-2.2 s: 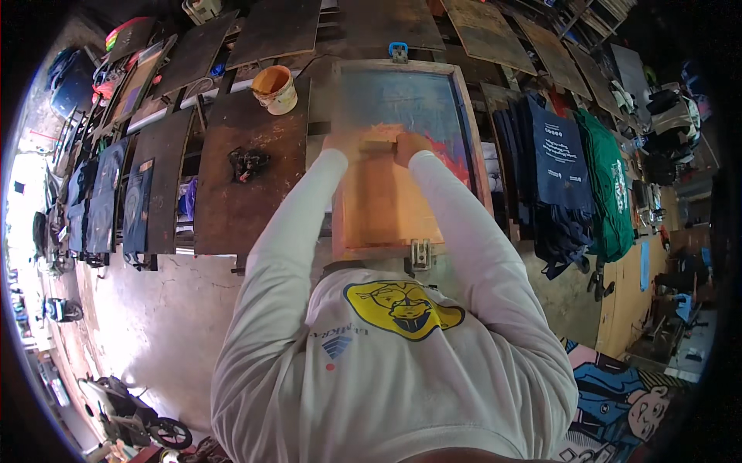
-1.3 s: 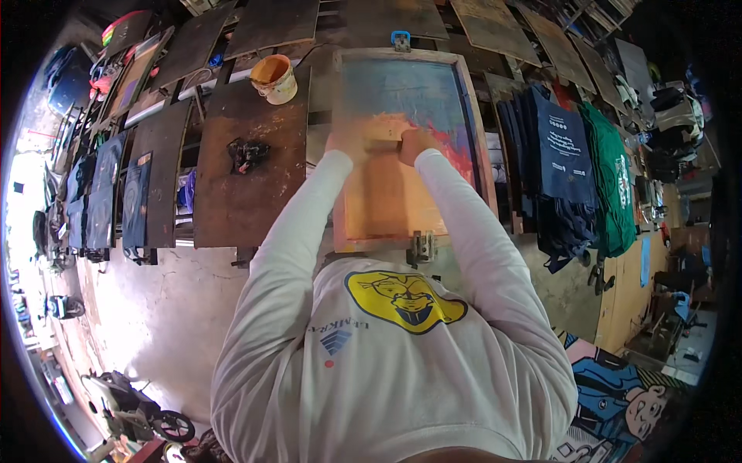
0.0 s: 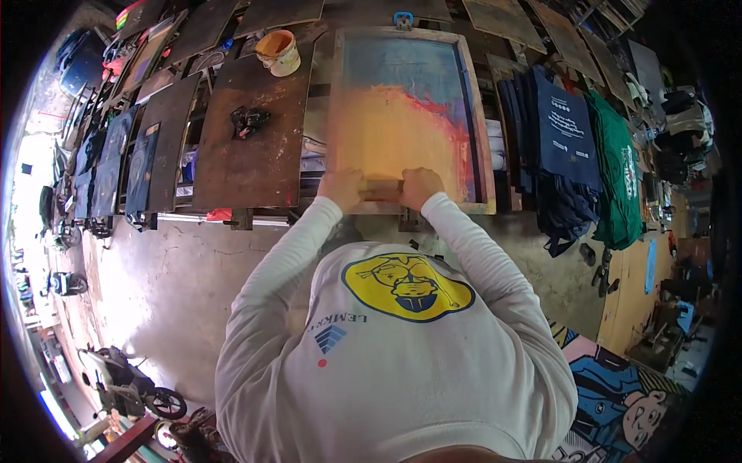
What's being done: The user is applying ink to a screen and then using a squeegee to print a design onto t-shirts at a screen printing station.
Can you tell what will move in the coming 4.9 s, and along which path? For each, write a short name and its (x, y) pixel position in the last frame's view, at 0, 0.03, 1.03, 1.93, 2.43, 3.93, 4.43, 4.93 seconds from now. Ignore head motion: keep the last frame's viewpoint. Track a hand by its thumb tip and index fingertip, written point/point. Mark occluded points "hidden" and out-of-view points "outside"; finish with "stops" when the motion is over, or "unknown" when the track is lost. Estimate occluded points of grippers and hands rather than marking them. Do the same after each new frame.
wooden squeegee: (381, 189) (381, 185) (379, 179) (380, 181) (436, 153) (402, 158) (386, 157) (363, 162)
left hand: (362, 191)/(356, 178) (364, 190)/(356, 177) (357, 181)/(357, 166) (357, 182)/(357, 168) (333, 198)/(315, 184) (361, 150)/(361, 147) (412, 106)/(411, 90) (382, 136)/(381, 132)
right hand: (403, 189)/(411, 181) (404, 189)/(410, 181) (401, 178)/(408, 174) (400, 179)/(408, 174) (426, 182)/(428, 187) (393, 182)/(407, 189) (381, 183)/(398, 185) (368, 187)/(380, 185)

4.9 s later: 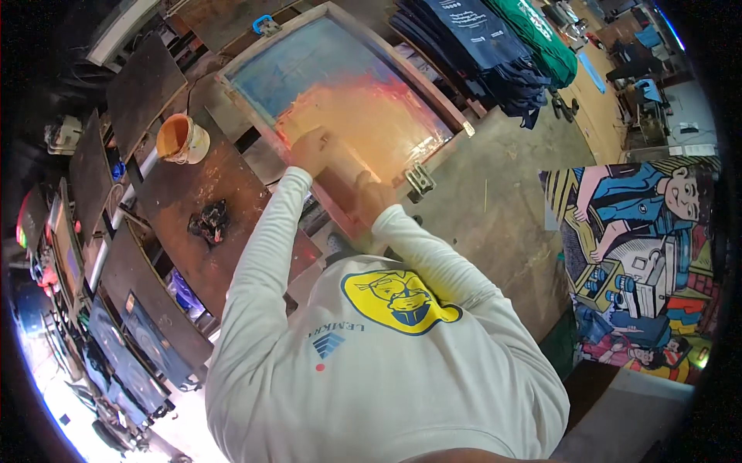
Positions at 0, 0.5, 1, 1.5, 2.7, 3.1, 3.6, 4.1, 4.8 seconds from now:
wooden squeegee: (340, 174) (352, 140) (360, 170) (322, 133) (306, 105) (358, 160) (297, 104) (352, 166) (323, 122)
left hand: (337, 139)/(331, 137) (337, 145)/(324, 129) (343, 189)/(326, 169) (314, 138)/(297, 130) (309, 118)/(290, 115) (339, 164)/(330, 159) (296, 119)/(281, 115) (346, 171)/(341, 163) (307, 137)/(294, 135)
right hand: (362, 191)/(369, 181) (378, 150)/(378, 140) (384, 164)/(375, 154) (348, 117)/(340, 114) (324, 95)/(324, 92) (367, 139)/(370, 136) (318, 94)/(317, 90) (375, 150)/(374, 146) (336, 114)/(340, 109)

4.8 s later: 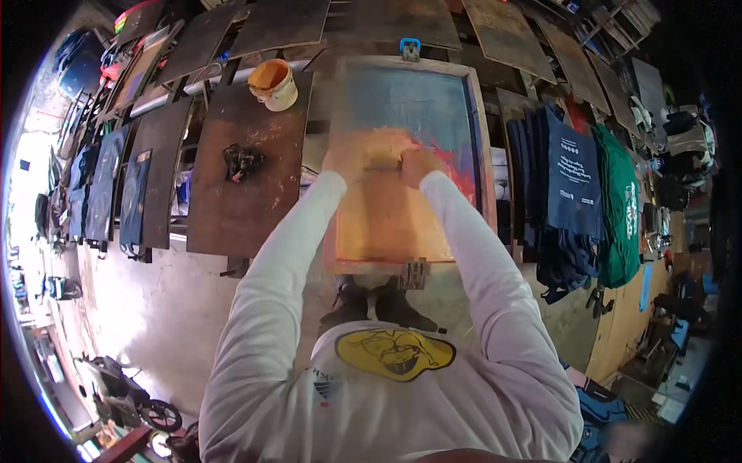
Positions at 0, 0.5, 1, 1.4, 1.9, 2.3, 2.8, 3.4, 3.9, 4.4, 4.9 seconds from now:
wooden squeegee: (383, 166) (376, 219) (376, 221) (356, 179) (376, 192) (357, 168) (387, 190) (380, 179) (357, 153) (378, 166) (390, 203)
left hand: (361, 167)/(354, 157) (370, 227)/(352, 220) (377, 231)/(356, 228) (359, 210)/(350, 205) (374, 215)/(367, 212) (362, 195)/(352, 193) (383, 213)/(376, 212) (373, 203)/(366, 197) (358, 177)/(348, 176) (372, 181)/(369, 168) (370, 203)/(368, 186)
right hand: (397, 167)/(404, 166) (399, 222)/(401, 215) (397, 212)/(397, 206) (363, 159)/(356, 156) (392, 173)/(388, 170) (367, 150)/(364, 148) (406, 172)/(403, 170) (400, 168)/(399, 164) (365, 138)/(361, 136) (406, 160)/(405, 158) (412, 201)/(418, 196)

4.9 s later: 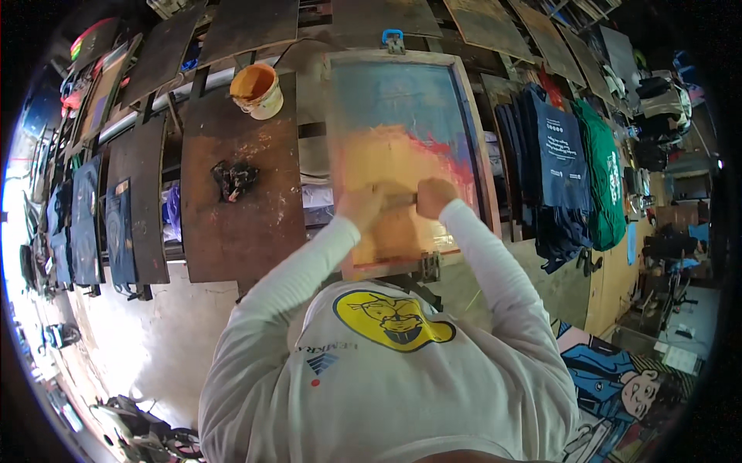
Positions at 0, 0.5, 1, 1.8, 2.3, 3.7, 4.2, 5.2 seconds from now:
wooden squeegee: (398, 200) (381, 136) (389, 227) (389, 213) (406, 169) (409, 154) (408, 195) (468, 252)
left hand: (378, 203)/(374, 186) (376, 147)/(362, 131) (375, 231)/(363, 216) (380, 224)/(367, 210) (405, 170)/(407, 148) (400, 155)/(388, 143) (390, 196)/(383, 178) (482, 297)/(491, 275)
right hand: (419, 197)/(423, 190) (404, 140)/(408, 135) (413, 226)/(415, 221) (396, 219)/(415, 203) (424, 176)/(431, 172) (424, 158)/(431, 154) (421, 200)/(430, 196) (463, 275)/(472, 270)

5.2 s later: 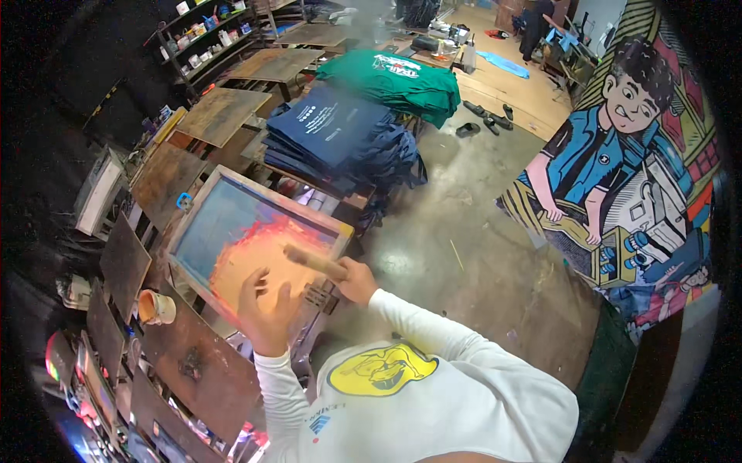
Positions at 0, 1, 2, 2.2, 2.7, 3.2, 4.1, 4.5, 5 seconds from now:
wooden squeegee: (315, 263) (286, 255) (250, 255) (234, 259) (266, 242) (318, 207) (223, 267) (243, 283) (220, 255)
left hand: (290, 288)/(270, 272) (228, 263)/(226, 260) (236, 264)/(225, 248) (228, 272)/(217, 258) (260, 245)/(246, 225) (277, 231)/(241, 209) (220, 276)/(209, 281) (239, 294)/(224, 291) (218, 265)/(212, 270)
right hand: (332, 278)/(336, 267) (285, 284)/(293, 285) (268, 263)/(278, 250) (246, 255)/(253, 246) (284, 250)/(289, 241) (327, 231)/(333, 233) (234, 260)/(231, 251) (252, 273)/(251, 265) (230, 243)/(228, 237)

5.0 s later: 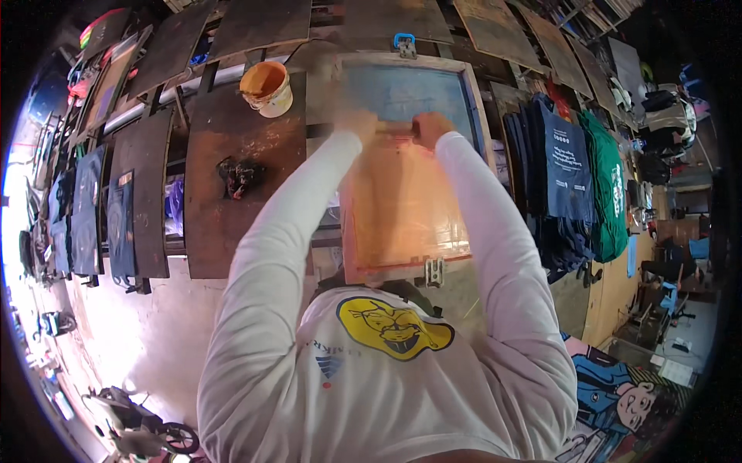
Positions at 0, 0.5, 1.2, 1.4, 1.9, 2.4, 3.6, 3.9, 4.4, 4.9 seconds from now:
wooden squeegee: (394, 131) (396, 204) (386, 168) (393, 194) (381, 135) (383, 143) (375, 141) (389, 218) (404, 142) (418, 157)
left hand: (383, 137)/(369, 130) (387, 220)/(370, 209) (377, 170)/(366, 168) (383, 207)/(361, 198) (378, 147)/(353, 142) (379, 159)/(356, 146) (373, 155)/(353, 147) (383, 227)/(363, 219) (390, 152)/(382, 141) (432, 166)/(419, 153)
right hand: (414, 135)/(417, 128) (422, 199)/(421, 196) (409, 165)/(411, 164) (416, 191)/(417, 189) (405, 134)/(405, 133) (406, 146)/(406, 144) (398, 146)/(397, 141) (412, 216)/(414, 208) (424, 147)/(424, 139) (431, 163)/(435, 160)

